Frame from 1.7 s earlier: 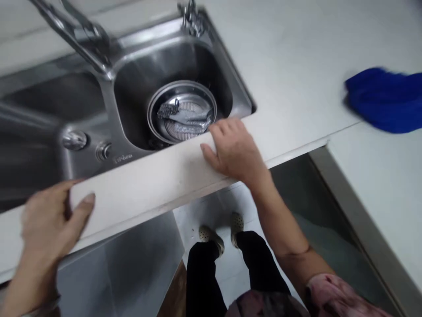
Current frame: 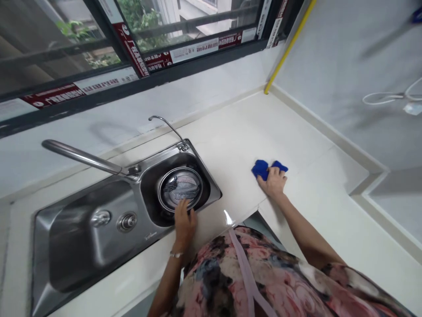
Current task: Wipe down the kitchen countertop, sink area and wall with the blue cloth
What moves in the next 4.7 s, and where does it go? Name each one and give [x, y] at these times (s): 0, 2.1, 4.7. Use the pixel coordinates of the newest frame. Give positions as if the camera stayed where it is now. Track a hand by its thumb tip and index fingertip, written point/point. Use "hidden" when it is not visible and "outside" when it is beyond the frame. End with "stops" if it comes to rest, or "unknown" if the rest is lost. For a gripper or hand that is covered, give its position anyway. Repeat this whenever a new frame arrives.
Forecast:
blue cloth: [268, 169] [202, 154] [293, 194]
left hand: [192, 209]/[190, 200] [157, 259]/[156, 252] unknown
right hand: [259, 175]/[267, 170] [202, 167]/[197, 158] [287, 204]/[291, 194]

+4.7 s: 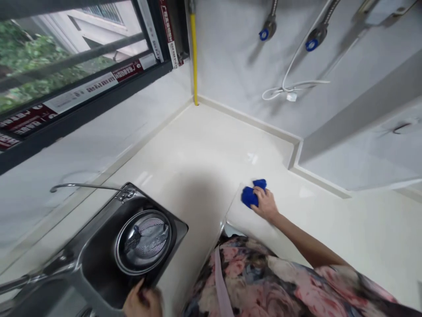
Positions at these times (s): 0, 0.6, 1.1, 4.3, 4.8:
blue cloth: [253, 193] [235, 187] [186, 161] [252, 160] [264, 132]
right hand: [252, 204]/[252, 193] [229, 197]/[230, 185] [182, 171]/[182, 160] [249, 168]/[251, 158] [258, 136]/[263, 132]

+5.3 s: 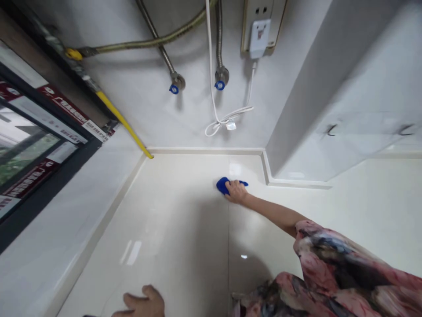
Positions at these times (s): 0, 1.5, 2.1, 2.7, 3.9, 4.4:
blue cloth: [228, 186] [212, 226] [225, 226] [225, 220] [223, 241] [207, 220]
left hand: [156, 285]/[126, 292] [147, 290]/[128, 299] [148, 289]/[128, 297] [148, 291]/[129, 298] [149, 291]/[130, 298] [147, 294]/[128, 301]
right hand: [226, 194]/[227, 184] [232, 206]/[227, 203] [230, 236]/[222, 225] [233, 208]/[231, 207] [237, 231]/[239, 223] [210, 238]/[201, 224]

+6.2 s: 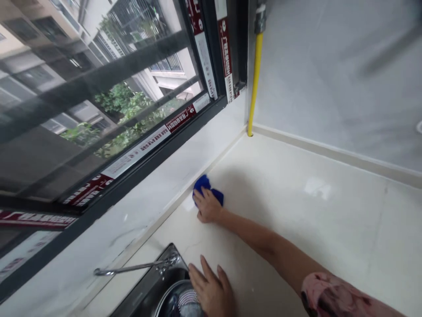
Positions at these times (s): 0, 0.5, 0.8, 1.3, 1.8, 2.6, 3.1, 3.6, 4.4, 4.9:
blue cloth: [207, 192] [223, 239] [204, 238] [196, 208] [210, 198] [229, 211] outside outside hidden hidden
left hand: [215, 269]/[201, 257] [215, 271]/[203, 259] [217, 272]/[204, 260] [219, 276]/[205, 261] [220, 275]/[205, 260] [219, 272]/[204, 260] [219, 261]/[200, 248] [296, 264]/[279, 234] outside/[417, 269] outside/[406, 264]
right hand: [197, 214]/[194, 197] [221, 256]/[211, 243] [199, 250]/[188, 242] [187, 215]/[182, 214] [199, 202]/[200, 197] [223, 217]/[220, 208] outside outside unknown

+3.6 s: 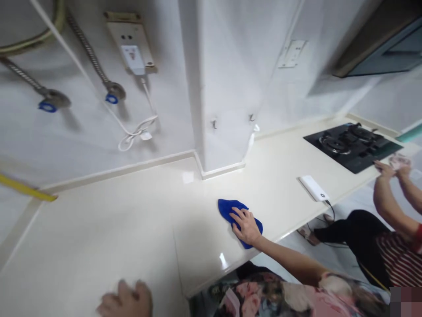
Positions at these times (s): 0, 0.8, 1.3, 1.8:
blue cloth: [238, 220] [284, 204] [268, 165] [253, 151]
left hand: [145, 273]/[127, 269] [195, 213]/[185, 206] [193, 214]/[183, 207] [190, 216]/[179, 210]
right hand: [234, 225]/[229, 215] [277, 205]/[276, 197] [262, 165]/[262, 160] [247, 150]/[246, 145]

